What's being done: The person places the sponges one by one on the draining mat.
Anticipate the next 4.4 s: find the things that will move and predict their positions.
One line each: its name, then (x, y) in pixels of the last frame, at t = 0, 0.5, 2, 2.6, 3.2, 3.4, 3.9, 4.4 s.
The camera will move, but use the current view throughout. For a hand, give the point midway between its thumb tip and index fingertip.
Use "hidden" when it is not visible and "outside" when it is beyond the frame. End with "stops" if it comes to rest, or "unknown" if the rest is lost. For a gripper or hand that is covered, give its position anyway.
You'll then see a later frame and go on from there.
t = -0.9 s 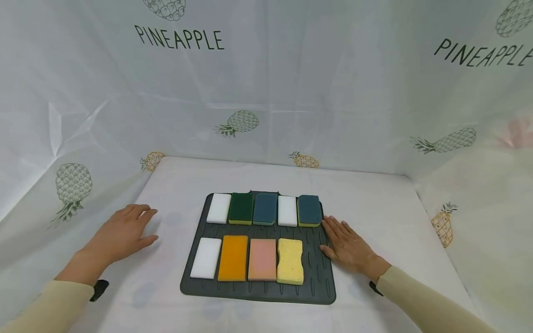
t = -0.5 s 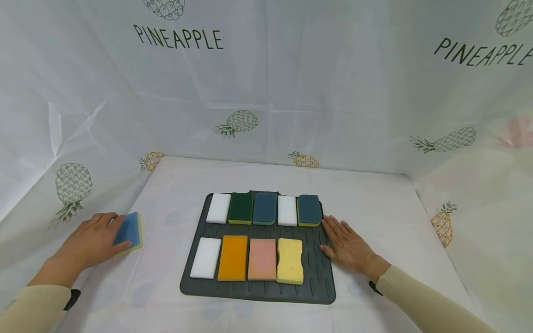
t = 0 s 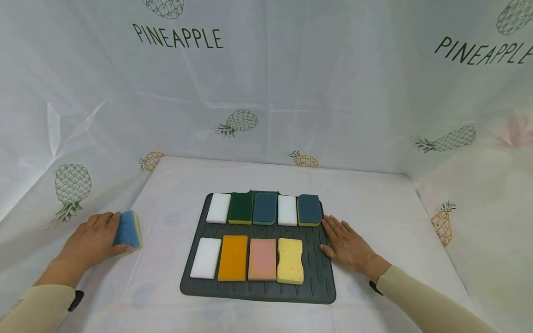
light blue and yellow sponge: (127, 232) (127, 231) (199, 199) (264, 207) (320, 251) (323, 259) (321, 261) hidden
left hand: (118, 235) (120, 236) (193, 201) (263, 210) (323, 253) (327, 261) (323, 263) unknown

